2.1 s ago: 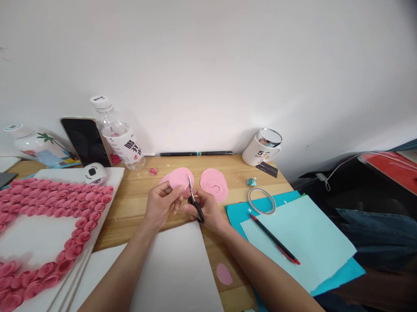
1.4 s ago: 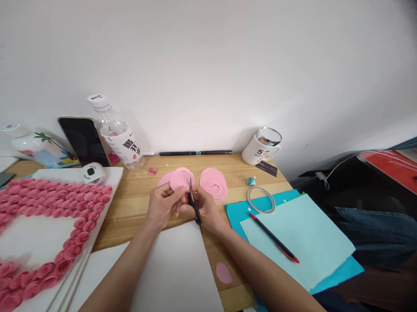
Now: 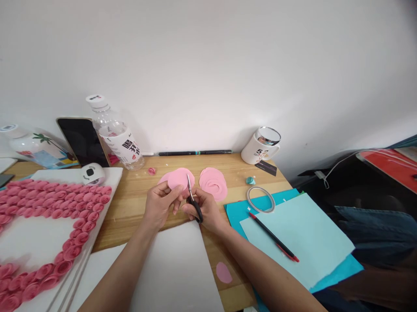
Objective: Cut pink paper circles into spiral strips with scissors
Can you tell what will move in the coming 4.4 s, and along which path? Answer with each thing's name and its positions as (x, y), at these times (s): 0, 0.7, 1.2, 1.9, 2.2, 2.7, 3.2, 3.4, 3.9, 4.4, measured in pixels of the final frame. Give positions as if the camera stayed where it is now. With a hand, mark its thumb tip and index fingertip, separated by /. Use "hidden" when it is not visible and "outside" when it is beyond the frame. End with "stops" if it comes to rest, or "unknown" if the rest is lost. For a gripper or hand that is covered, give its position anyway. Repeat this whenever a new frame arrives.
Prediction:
left hand: (184, 187)/(179, 196) (182, 185)/(179, 194) (185, 189)/(179, 196) (181, 185)/(174, 195) (179, 183)/(174, 192) (185, 188)/(179, 199) (184, 187)/(178, 198) (182, 186)/(177, 197) (177, 182)/(172, 195) (185, 189)/(179, 200)

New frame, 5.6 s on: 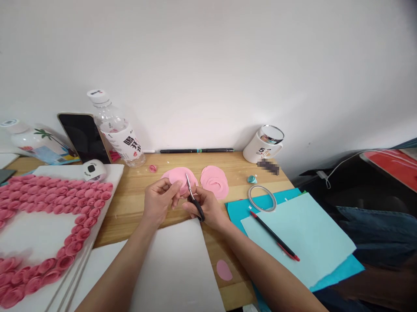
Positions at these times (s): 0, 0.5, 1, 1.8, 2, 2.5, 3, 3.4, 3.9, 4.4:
left hand: (183, 183)/(175, 194) (186, 186)/(182, 200) (187, 186)/(182, 203) (184, 183)/(178, 198) (182, 182)/(178, 197) (184, 184)/(181, 198) (185, 185)/(179, 200) (184, 185)/(179, 199) (181, 181)/(179, 194) (185, 183)/(183, 195)

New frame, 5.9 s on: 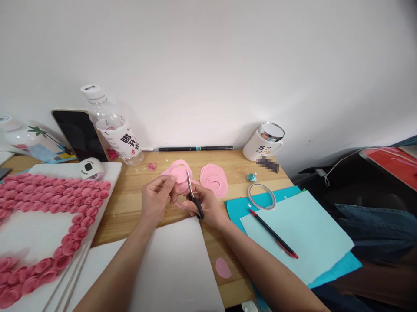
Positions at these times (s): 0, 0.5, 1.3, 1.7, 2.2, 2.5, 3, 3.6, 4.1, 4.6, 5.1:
left hand: (176, 177)/(177, 189) (184, 182)/(181, 197) (182, 182)/(179, 196) (181, 181)/(179, 193) (183, 182)/(180, 195) (185, 185)/(178, 201) (183, 184)/(180, 196) (177, 180)/(177, 187) (182, 182)/(179, 197) (185, 186)/(179, 202) (182, 183)/(178, 199)

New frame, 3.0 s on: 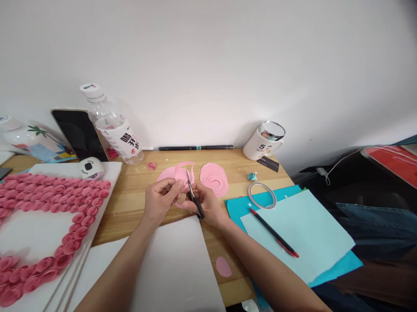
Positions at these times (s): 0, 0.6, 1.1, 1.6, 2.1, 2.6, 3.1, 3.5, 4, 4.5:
black-handled scissors: (193, 197) (192, 197) (191, 199) (193, 198) (193, 196) (192, 197) (203, 189) (196, 192) (223, 173) (232, 168)
pink paper circle with spiral cut: (183, 176) (182, 177) (181, 176) (184, 179) (184, 179) (183, 181) (181, 194) (179, 201) (205, 188) (207, 180)
small pink oval paper offcut: hidden hidden hidden hidden hidden hidden (169, 171) (163, 169) (185, 281) (185, 281)
left hand: (183, 183)/(180, 195) (177, 179)/(177, 187) (182, 181)/(179, 196) (185, 185)/(179, 202) (182, 183)/(178, 198) (179, 181)/(177, 194) (170, 174)/(170, 184) (165, 173)/(167, 178) (194, 206)/(193, 210) (185, 190)/(182, 178)
right hand: (181, 210)/(186, 195) (180, 209)/(187, 198) (178, 212)/(185, 201) (181, 211)/(189, 197) (181, 208)/(186, 197) (180, 208)/(188, 199) (192, 190)/(199, 181) (198, 196)/(194, 187) (208, 178)/(217, 171) (221, 169)/(229, 165)

